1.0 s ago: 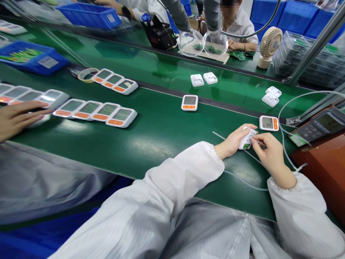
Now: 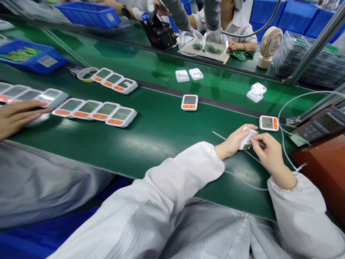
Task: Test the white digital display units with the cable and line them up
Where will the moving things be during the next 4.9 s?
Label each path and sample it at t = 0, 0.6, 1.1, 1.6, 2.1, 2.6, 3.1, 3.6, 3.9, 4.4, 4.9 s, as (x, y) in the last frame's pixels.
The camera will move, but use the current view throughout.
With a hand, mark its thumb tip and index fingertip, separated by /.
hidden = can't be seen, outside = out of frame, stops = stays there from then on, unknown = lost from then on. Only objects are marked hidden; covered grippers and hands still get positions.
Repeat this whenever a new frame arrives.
white display unit with orange buttons: (247, 140) (249, 140) (250, 140) (250, 139) (251, 138) (249, 133) (255, 132) stops
left hand: (252, 128)/(256, 129) (253, 129)/(257, 129) (253, 129)/(257, 129) (254, 129)/(257, 128) (255, 141)/(256, 120) unknown
right hand: (253, 140)/(252, 143) (252, 141)/(252, 144) (253, 141)/(252, 144) (253, 141)/(252, 144) (257, 138)/(256, 139) (246, 144)/(251, 127) (257, 136)/(261, 124) stops

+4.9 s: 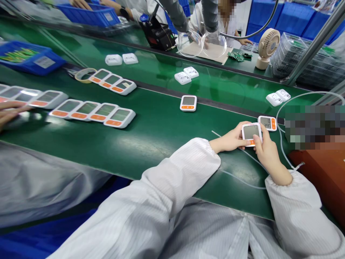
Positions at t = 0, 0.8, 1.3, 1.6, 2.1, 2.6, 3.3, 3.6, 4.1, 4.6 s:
white display unit with orange buttons: (252, 134) (252, 134) (252, 134) (250, 135) (244, 124) (239, 121) stops
white display unit with orange buttons: (188, 103) (188, 103) (188, 103) (188, 103) (188, 103) (188, 100) (214, 111) (233, 119) (240, 128) (236, 125)
thin translucent test cable: (251, 155) (251, 155) (251, 155) (251, 155) (236, 150) (249, 133) (250, 139) (265, 137) (258, 144) (261, 140)
left hand: (256, 144)/(254, 125) (256, 144)/(254, 126) (256, 144)/(254, 126) (251, 132)/(251, 126) (239, 127)/(240, 118) (206, 107)/(202, 101) unknown
right hand: (255, 136)/(258, 125) (254, 136)/(258, 125) (255, 136)/(258, 124) (252, 137)/(256, 125) (239, 154)/(241, 152) (254, 139)/(253, 130) (252, 141)/(255, 134) (253, 139)/(249, 141) (263, 140)/(258, 137) (268, 137)/(266, 135)

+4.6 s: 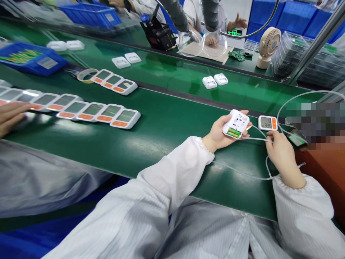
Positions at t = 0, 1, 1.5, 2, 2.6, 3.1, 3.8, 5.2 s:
white display unit with orange buttons: (236, 125) (239, 126) (246, 135) (247, 137) (246, 139) (247, 138) (247, 139) (254, 133)
thin translucent test cable: (261, 140) (253, 139) (260, 135) (256, 136) hidden hidden hidden hidden
left hand: (233, 115)/(248, 114) (237, 118)/(246, 116) (245, 126)/(253, 125) (251, 129)/(257, 128) (251, 129)/(259, 129) (251, 129)/(258, 128) (252, 130)/(258, 128) (256, 144)/(255, 118)
right hand: (269, 137)/(267, 135) (253, 141)/(250, 137) (261, 136)/(256, 134) (256, 139)/(253, 142) (255, 140)/(252, 144) (254, 140)/(252, 141) (253, 141)/(252, 144) (257, 137)/(259, 123)

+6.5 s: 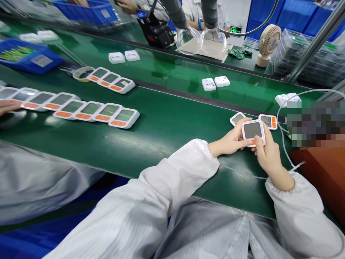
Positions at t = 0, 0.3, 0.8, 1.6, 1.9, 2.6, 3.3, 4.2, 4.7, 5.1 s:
white display unit with orange buttons: (253, 133) (253, 133) (253, 133) (253, 133) (258, 132) (259, 139) (264, 137) stops
white display unit with orange buttons: (125, 118) (125, 118) (125, 118) (125, 118) (125, 118) (125, 118) (125, 118) (248, 133) (258, 139) (258, 139)
thin translucent test cable: (245, 173) (245, 173) (245, 173) (245, 173) (245, 173) (245, 173) (229, 163) (265, 163) (262, 170) (259, 168)
left hand: (257, 143)/(255, 118) (257, 143)/(255, 118) (256, 143)/(255, 119) (255, 145)/(256, 119) (255, 144)/(256, 121) (249, 128)/(250, 125) (179, 116)/(174, 111) (237, 135)/(231, 117) (240, 131)/(245, 126) (243, 134)/(248, 127)
right hand: (256, 137)/(258, 122) (255, 137)/(258, 122) (255, 137)/(259, 123) (255, 137)/(258, 123) (259, 135)/(264, 121) (255, 139)/(258, 136) (230, 163)/(228, 164) (262, 139)/(250, 135) (250, 140)/(246, 140) (252, 141)/(248, 142)

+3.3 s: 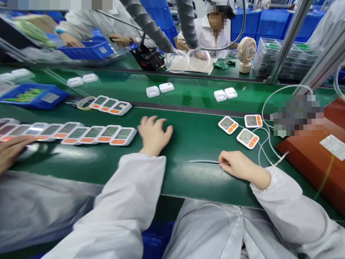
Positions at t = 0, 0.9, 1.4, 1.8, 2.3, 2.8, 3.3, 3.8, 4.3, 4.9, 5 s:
white display unit with orange buttons: (123, 136) (223, 131) (229, 136) (228, 136) (226, 137) stops
thin translucent test cable: (218, 163) (243, 157) (245, 164) (243, 162) (241, 162) stops
left hand: (171, 127)/(166, 124) (223, 136)/(218, 121) (224, 132)/(231, 127) (227, 134)/(234, 128) (228, 135)/(235, 129) (230, 137)/(237, 131) stops
right hand: (222, 164)/(220, 164) (242, 136)/(233, 134) (235, 139)/(232, 140) (237, 139)/(235, 141) stops

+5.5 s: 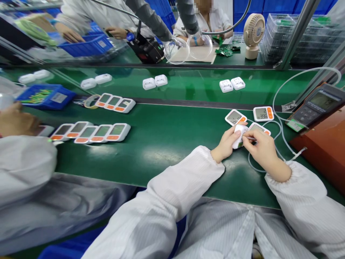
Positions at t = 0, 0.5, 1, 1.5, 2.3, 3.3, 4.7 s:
white display unit with orange buttons: (239, 136) (235, 127) (244, 128) (244, 128) (243, 128) (244, 128) (227, 150)
thin translucent test cable: (250, 161) (250, 163) (250, 162) (250, 162) (250, 163) (249, 163) (241, 138)
left hand: (242, 131)/(247, 125) (236, 124)/(236, 114) (246, 137)/(242, 112) (246, 137)/(243, 114) (246, 138)/(244, 115) (246, 137)/(244, 115) (215, 108)/(218, 113)
right hand: (246, 136)/(244, 140) (240, 140)/(243, 127) (250, 131)/(250, 118) (247, 133)/(249, 118) (247, 133)/(249, 117) (247, 132)/(249, 117) (233, 149)/(229, 140)

